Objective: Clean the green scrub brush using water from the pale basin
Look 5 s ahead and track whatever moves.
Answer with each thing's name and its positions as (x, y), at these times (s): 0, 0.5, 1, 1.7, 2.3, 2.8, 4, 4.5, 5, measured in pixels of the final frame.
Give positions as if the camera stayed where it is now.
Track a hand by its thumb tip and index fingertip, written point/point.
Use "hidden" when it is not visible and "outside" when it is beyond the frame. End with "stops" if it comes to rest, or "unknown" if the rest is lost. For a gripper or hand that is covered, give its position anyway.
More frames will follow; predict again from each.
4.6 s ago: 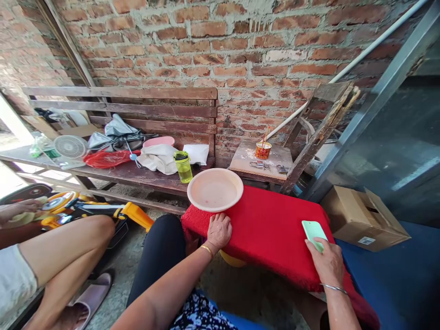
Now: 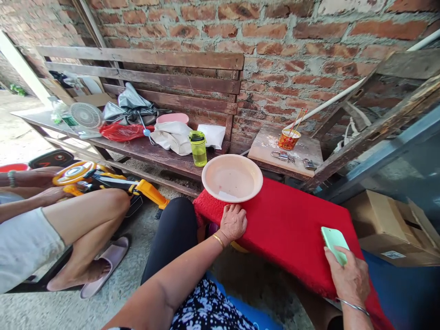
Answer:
green scrub brush: (335, 244) (353, 251) (337, 244) (328, 245) (369, 264) (381, 273) (375, 267) (376, 268) (386, 275)
left hand: (243, 216)/(244, 216) (243, 216)/(244, 216) (243, 216)/(246, 212) (248, 214)/(251, 207) (248, 213)/(251, 206) (251, 214)/(253, 208) (254, 217)/(256, 209) stops
right hand: (328, 247)/(333, 247) (344, 253)/(352, 257) (331, 248)/(334, 248) (324, 252)/(330, 254) (359, 267)/(363, 267) (371, 274)/(374, 276) (366, 268)/(369, 269) (365, 268)/(368, 268) (375, 274)/(376, 276)

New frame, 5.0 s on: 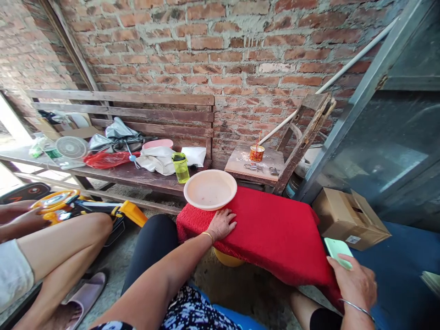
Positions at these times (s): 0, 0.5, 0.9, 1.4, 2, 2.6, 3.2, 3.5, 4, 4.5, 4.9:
green scrub brush: (339, 252) (269, 237) (326, 251) (323, 252) (320, 248) (287, 242) (270, 237) (295, 240) (276, 238) (290, 239) (293, 240)
right hand: (331, 252)/(335, 255) (268, 246)/(269, 242) (318, 255)/(324, 257) (317, 253)/(322, 256) (310, 250)/(314, 252) (284, 249)/(287, 248) (266, 245)/(269, 243) (289, 243)/(294, 244) (272, 244)/(275, 243) (284, 243)/(288, 243) (286, 243)/(290, 244)

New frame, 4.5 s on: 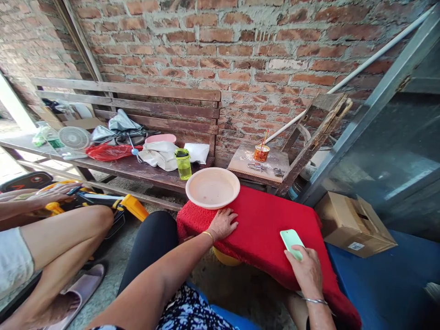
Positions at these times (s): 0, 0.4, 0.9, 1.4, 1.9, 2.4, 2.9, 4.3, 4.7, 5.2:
green scrub brush: (293, 244) (295, 244) (293, 244) (293, 244) (294, 244) (294, 244) (294, 243) (294, 244) (297, 244) (324, 255)
right hand: (287, 248)/(290, 247) (289, 247)/(292, 249) (287, 246)/(291, 248) (287, 246)/(291, 248) (288, 247)/(291, 248) (287, 246)/(292, 248) (287, 246)/(292, 248) (288, 245)/(294, 248) (290, 245)/(298, 248) (315, 251)/(321, 259)

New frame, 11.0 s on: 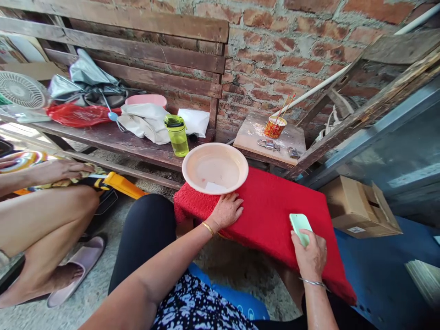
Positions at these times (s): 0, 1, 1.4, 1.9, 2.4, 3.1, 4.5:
green scrub brush: (301, 228) (275, 216) (346, 247) (294, 213) (295, 208) (342, 228) (335, 234)
right hand: (294, 231)/(299, 231) (272, 224)/(273, 219) (337, 245)/(341, 248) (290, 221)/(292, 215) (288, 214)/(290, 210) (332, 226)/(338, 229) (330, 237)/(331, 237)

